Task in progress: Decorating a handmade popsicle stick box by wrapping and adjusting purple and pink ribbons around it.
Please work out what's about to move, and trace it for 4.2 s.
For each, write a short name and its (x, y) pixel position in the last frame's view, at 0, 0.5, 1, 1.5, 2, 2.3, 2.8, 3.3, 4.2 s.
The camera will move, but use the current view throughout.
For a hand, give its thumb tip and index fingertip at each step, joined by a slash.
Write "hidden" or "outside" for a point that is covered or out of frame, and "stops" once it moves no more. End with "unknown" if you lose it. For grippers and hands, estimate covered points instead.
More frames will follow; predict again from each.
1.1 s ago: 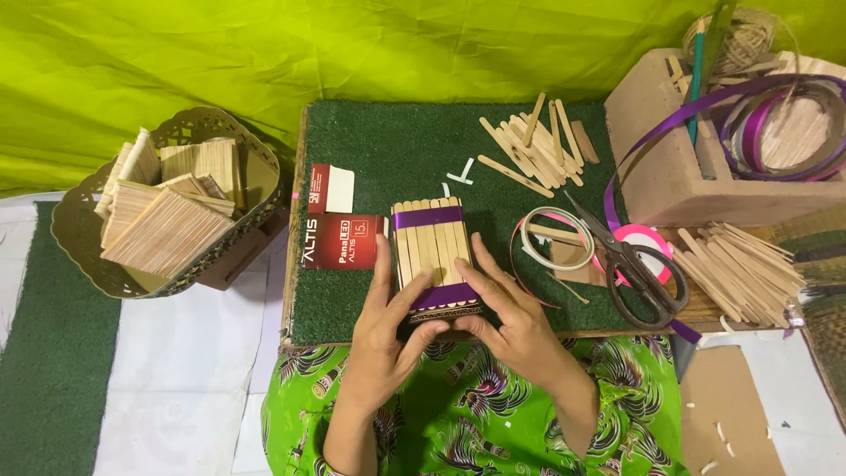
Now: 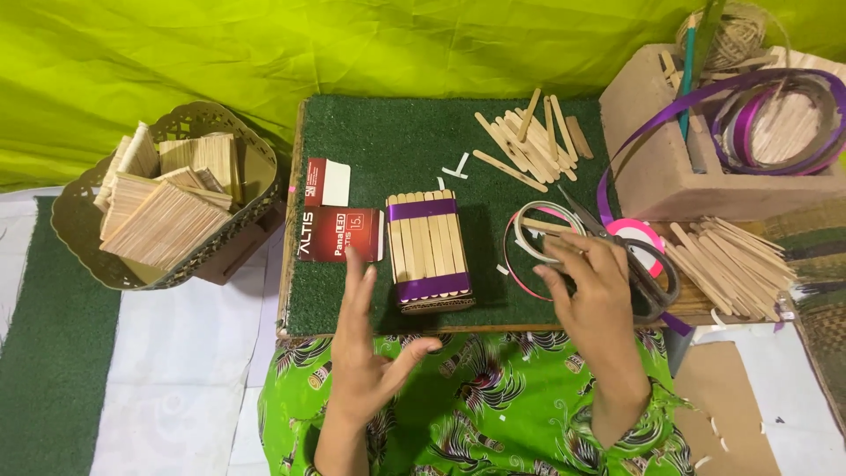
white tape roll: (550, 233) (553, 237) (587, 270) (615, 292) (585, 290) (582, 256) (550, 246) (568, 295) (570, 294)
pink ribbon: (509, 263) (509, 263) (504, 257) (530, 285) (530, 278) (525, 275) (517, 275) stops
left hand: (441, 344)/(369, 272) (520, 362)/(523, 351) (520, 297)/(526, 286) (544, 312)/(550, 308) (539, 303)/(542, 301) (534, 312)/(540, 311) (536, 325)/(537, 333) (532, 334)/(533, 319) (529, 322)/(521, 314)
right hand: (539, 270)/(546, 242) (546, 262)/(545, 258) (579, 297)/(580, 294) (611, 322)/(612, 319) (581, 328)/(586, 318) (575, 292)/(580, 282) (551, 285)/(555, 278) (575, 346)/(580, 332) (564, 341)/(571, 328)

